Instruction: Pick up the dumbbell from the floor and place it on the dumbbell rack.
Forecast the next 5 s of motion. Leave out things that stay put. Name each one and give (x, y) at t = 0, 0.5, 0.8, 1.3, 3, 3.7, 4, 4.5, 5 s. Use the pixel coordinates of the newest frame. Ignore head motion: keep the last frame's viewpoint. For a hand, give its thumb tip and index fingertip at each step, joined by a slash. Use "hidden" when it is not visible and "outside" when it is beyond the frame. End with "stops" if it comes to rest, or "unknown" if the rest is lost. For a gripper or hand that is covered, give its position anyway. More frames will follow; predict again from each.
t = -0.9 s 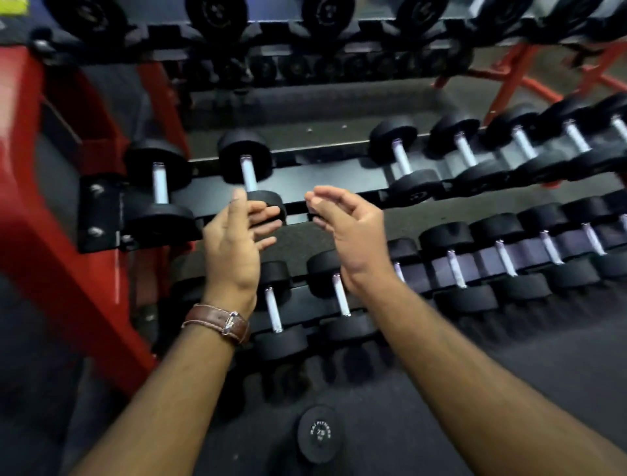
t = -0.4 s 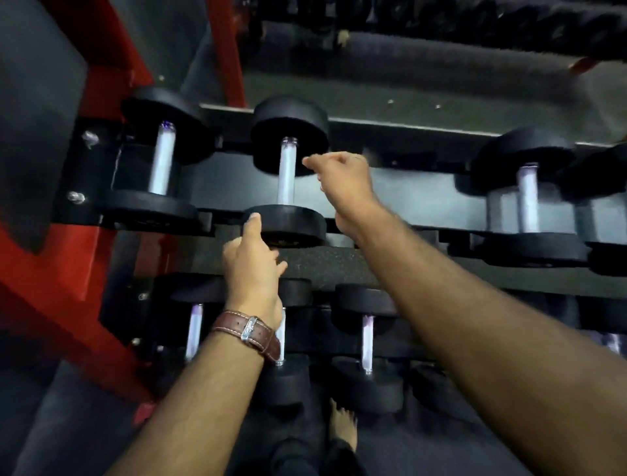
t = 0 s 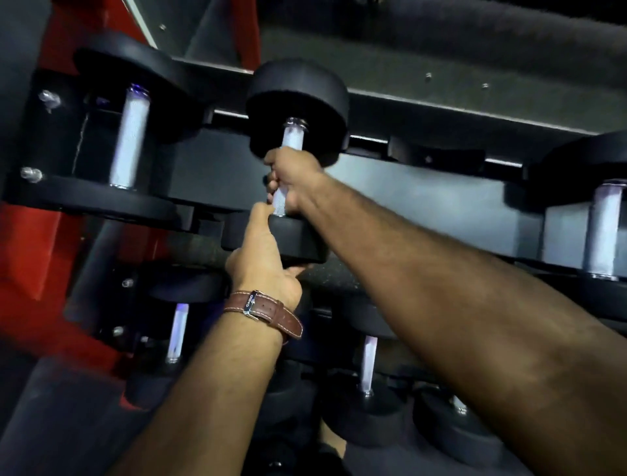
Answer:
black dumbbell with thick heads and chrome handle: (287, 169) (391, 178) (463, 190) (450, 198) hidden hidden hidden hidden (447, 204)
left hand: (280, 201)/(281, 211) (407, 216)/(395, 238) (478, 226)/(464, 248) (446, 235)/(441, 253) outside unknown
right hand: (262, 165)/(270, 168) (368, 182)/(376, 178) (431, 194)/(437, 188) (415, 196)/(421, 199) outside unknown

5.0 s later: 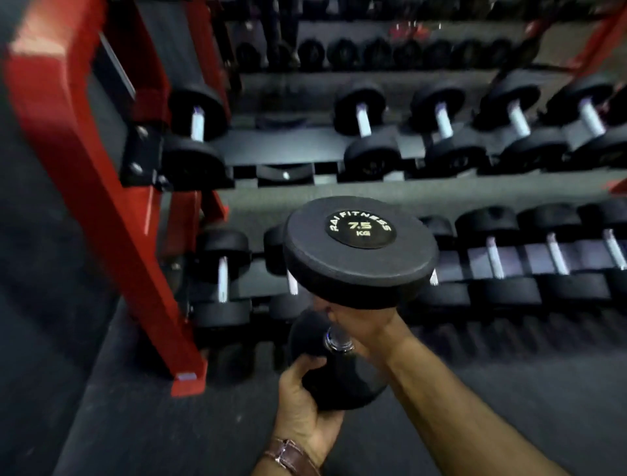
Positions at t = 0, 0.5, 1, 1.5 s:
black 7.5 kg dumbbell: (350, 304) (285, 125) (285, 115) (279, 127)
left hand: (333, 351)/(345, 337) (275, 167)/(287, 160) (279, 135)/(290, 139) (272, 140)/(280, 140)
right hand: (307, 298)/(314, 292) (263, 123)/(264, 115) (272, 121)/(272, 113) (269, 134)/(269, 128)

